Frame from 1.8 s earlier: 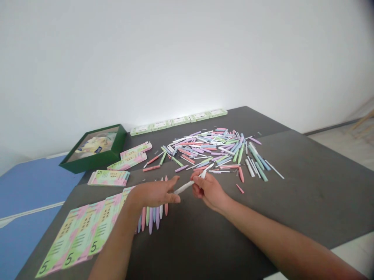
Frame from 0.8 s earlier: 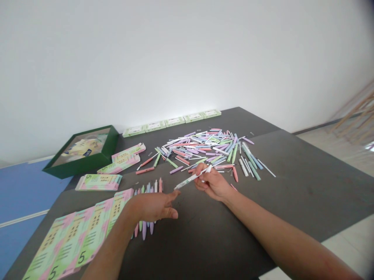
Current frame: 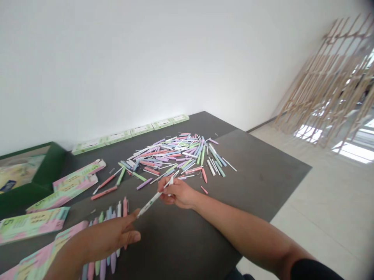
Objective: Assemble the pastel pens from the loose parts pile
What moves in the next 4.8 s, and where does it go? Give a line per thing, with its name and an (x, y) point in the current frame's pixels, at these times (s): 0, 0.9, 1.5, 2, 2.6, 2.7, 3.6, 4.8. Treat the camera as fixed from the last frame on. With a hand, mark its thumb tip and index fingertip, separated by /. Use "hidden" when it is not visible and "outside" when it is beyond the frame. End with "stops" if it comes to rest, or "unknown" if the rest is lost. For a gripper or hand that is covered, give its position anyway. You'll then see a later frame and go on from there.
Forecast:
white pen rear barrel with print: (147, 206) (140, 220) (142, 219) (143, 218) (144, 218) (144, 217) (148, 220) hidden
white tapered pen front barrel: (171, 181) (165, 194) (166, 193) (166, 193) (166, 194) (167, 192) (164, 196) (169, 209)
thin white ink refill: (165, 187) (155, 202) (158, 198) (160, 196) (161, 198) (161, 196) (159, 200) (143, 219)
left hand: (141, 233)/(145, 219) (147, 236)/(151, 216) (145, 236)/(148, 229) (148, 240)/(151, 213) (147, 243)/(151, 221) (146, 243)/(151, 219) (151, 241)/(152, 213) unknown
right hand: (163, 194)/(161, 191) (156, 201)/(153, 203) (156, 199)/(153, 199) (157, 199)/(154, 199) (157, 201)/(155, 201) (158, 198)/(155, 198) (154, 207)/(151, 209) (155, 215)/(149, 206)

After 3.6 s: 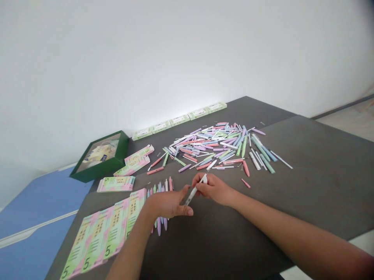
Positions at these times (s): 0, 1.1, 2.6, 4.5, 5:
white pen rear barrel with print: (191, 197) hidden (181, 205) (177, 202) (177, 202)
white tapered pen front barrel: (205, 180) (213, 191) (212, 198) (213, 176) (210, 179)
thin white ink refill: (200, 182) (190, 194) (189, 200) (187, 195) (188, 195)
right hand: (196, 187)/(193, 188) (200, 193)/(194, 185) (198, 197)/(201, 200) (207, 182)/(207, 180) (209, 179)/(204, 181)

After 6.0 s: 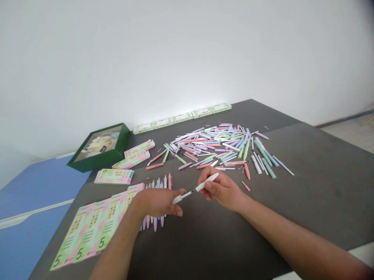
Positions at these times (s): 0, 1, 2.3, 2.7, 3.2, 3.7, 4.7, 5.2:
white pen rear barrel with print: (177, 200) (179, 202) (180, 205) (180, 206) stops
white tapered pen front barrel: (207, 182) (198, 197) (198, 197) (197, 200) (196, 202) stops
left hand: (180, 215)/(185, 200) (181, 217)/(183, 206) (183, 221)/(186, 205) (184, 222)/(186, 208) (185, 225)/(188, 205) (184, 225)/(188, 208) stops
right hand: (206, 184)/(204, 183) (194, 203)/(191, 199) (194, 204)/(196, 201) (192, 206)/(194, 203) (190, 209)/(198, 208) (197, 208)/(196, 202) (194, 210)/(196, 205) (194, 211)/(196, 208)

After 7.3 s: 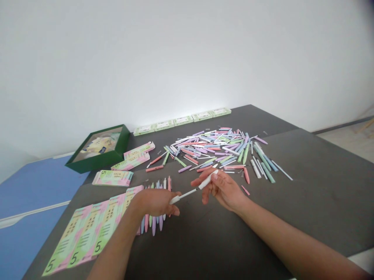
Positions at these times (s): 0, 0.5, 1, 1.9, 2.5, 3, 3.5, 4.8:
white pen rear barrel with print: (175, 200) (176, 200) (175, 202) (185, 202) (197, 169) (217, 152) hidden hidden
white tapered pen front barrel: (208, 180) (215, 172) (208, 187) (195, 203) (211, 174) (230, 155) hidden hidden
thin white ink refill: (187, 194) (187, 195) (194, 193) (222, 201) (222, 201) (222, 201) (222, 201) (226, 174)
left hand: (177, 214)/(178, 208) (177, 215)/(177, 209) (177, 214)/(178, 212) (183, 214)/(184, 207) (181, 203)/(178, 182) (184, 209)/(184, 187) (187, 212)/(187, 191) (187, 214)/(187, 197)
right hand: (214, 175)/(203, 178) (210, 176)/(208, 179) (198, 188)/(196, 189) (189, 204)/(189, 196) (205, 174)/(202, 174) (223, 159)/(218, 157) (230, 156)/(228, 151) (233, 168)/(229, 164)

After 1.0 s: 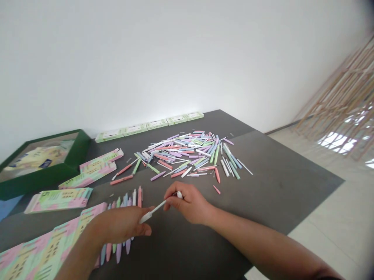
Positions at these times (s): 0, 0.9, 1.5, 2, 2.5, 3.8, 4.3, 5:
white pen rear barrel with print: (146, 217) (157, 214) (170, 175) (191, 156) hidden hidden hidden hidden
white tapered pen front barrel: (179, 194) (167, 213) (184, 180) (202, 158) hidden hidden hidden hidden
thin white ink refill: (158, 207) (188, 209) (188, 209) (188, 209) (188, 209) (197, 178) stops
left hand: (147, 230)/(149, 227) (155, 228)/(158, 220) (151, 217)/(150, 193) (156, 223)/(157, 197) (160, 225)/(161, 200) (160, 227)/(162, 208) (159, 227)/(164, 211) (158, 234)/(164, 216)
right hand: (169, 198)/(167, 198) (160, 216)/(160, 207) (178, 181)/(176, 180) (196, 162)/(192, 161) (203, 159)/(201, 154) (205, 170)/(202, 166) (206, 167)/(204, 161) (192, 190)/(190, 189)

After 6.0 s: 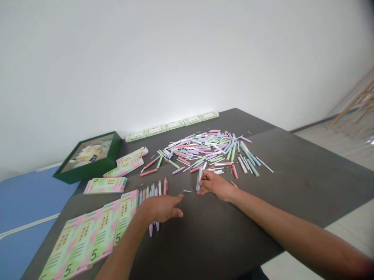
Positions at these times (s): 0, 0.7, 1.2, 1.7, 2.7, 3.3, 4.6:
pastel blue pen barrel: (199, 179) (173, 200) (171, 203) (166, 203) hidden (172, 205) (186, 184)
small blue pen plunger: (187, 191) (187, 191) (187, 191) (183, 181) (169, 206) (169, 205) hidden
left hand: (182, 213)/(182, 194) (184, 211)/(182, 184) (182, 213)/(179, 187) (175, 215)/(178, 189) unknown
right hand: (198, 185)/(197, 182) (176, 211)/(172, 211) (190, 189)/(191, 187) (184, 184)/(183, 185) (174, 207)/(173, 204) (173, 210)/(168, 204) (188, 179)/(184, 173)

